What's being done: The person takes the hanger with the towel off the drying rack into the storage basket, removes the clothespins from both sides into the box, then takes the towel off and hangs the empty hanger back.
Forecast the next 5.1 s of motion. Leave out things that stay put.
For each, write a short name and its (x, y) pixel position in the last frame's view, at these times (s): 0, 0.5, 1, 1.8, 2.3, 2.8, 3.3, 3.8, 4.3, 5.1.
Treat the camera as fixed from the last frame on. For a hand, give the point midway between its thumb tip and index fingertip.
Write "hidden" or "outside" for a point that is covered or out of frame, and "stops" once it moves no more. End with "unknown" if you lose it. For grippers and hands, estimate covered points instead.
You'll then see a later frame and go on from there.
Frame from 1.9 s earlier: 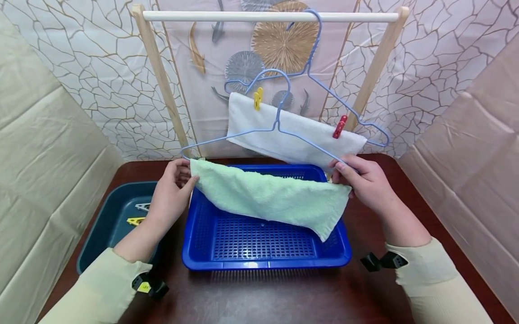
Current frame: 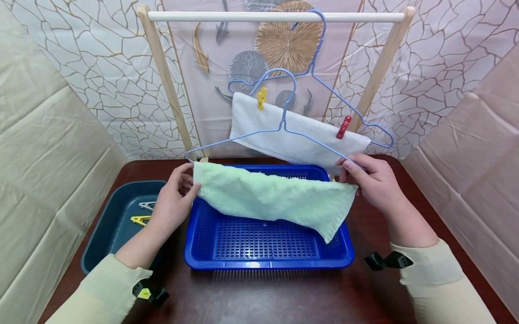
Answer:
blue wire hanger: (283, 129) (285, 126) (285, 124) (286, 125) (289, 123) stops
left hand: (203, 174) (203, 173) (202, 172) (201, 166) (201, 162) (204, 164) (204, 167) (207, 170) (211, 174) (215, 180)

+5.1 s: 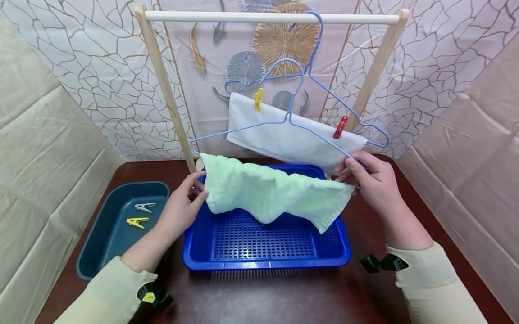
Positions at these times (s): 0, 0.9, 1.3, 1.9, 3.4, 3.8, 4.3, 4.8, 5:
left hand: (213, 181) (210, 179) (206, 171) (202, 158) (200, 165) stops

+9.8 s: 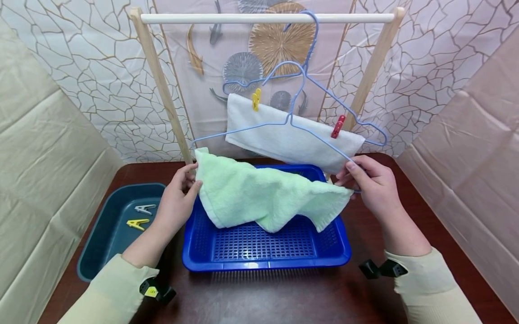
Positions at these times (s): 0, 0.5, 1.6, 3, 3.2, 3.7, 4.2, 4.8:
left hand: (205, 172) (206, 174) (205, 175) (204, 177) (203, 177) (199, 172) (196, 160) (197, 153)

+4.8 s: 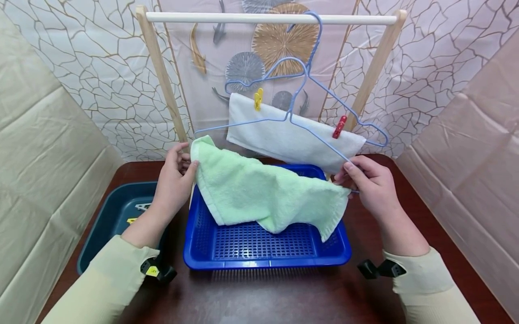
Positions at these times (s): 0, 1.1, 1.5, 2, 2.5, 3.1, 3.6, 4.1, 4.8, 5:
blue wire hanger: (289, 120) (292, 119) (293, 118) (292, 119) (292, 119) (295, 117) (298, 113) (294, 114) (291, 116) (290, 117)
left hand: (199, 152) (202, 160) (203, 162) (202, 168) (204, 173) (205, 176) (204, 177) (204, 177) (207, 164) (207, 160)

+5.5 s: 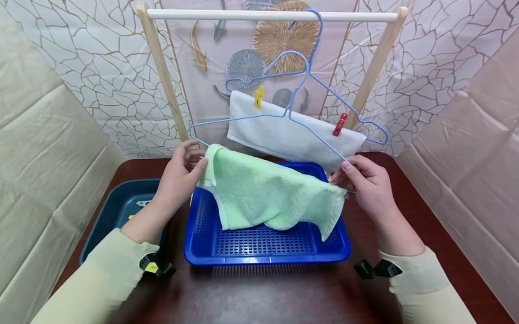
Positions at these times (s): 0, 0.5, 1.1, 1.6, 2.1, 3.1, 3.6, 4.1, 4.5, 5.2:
left hand: (208, 150) (208, 155) (208, 158) (210, 164) (212, 165) (223, 156) (225, 159) (222, 166) (221, 168) (220, 171)

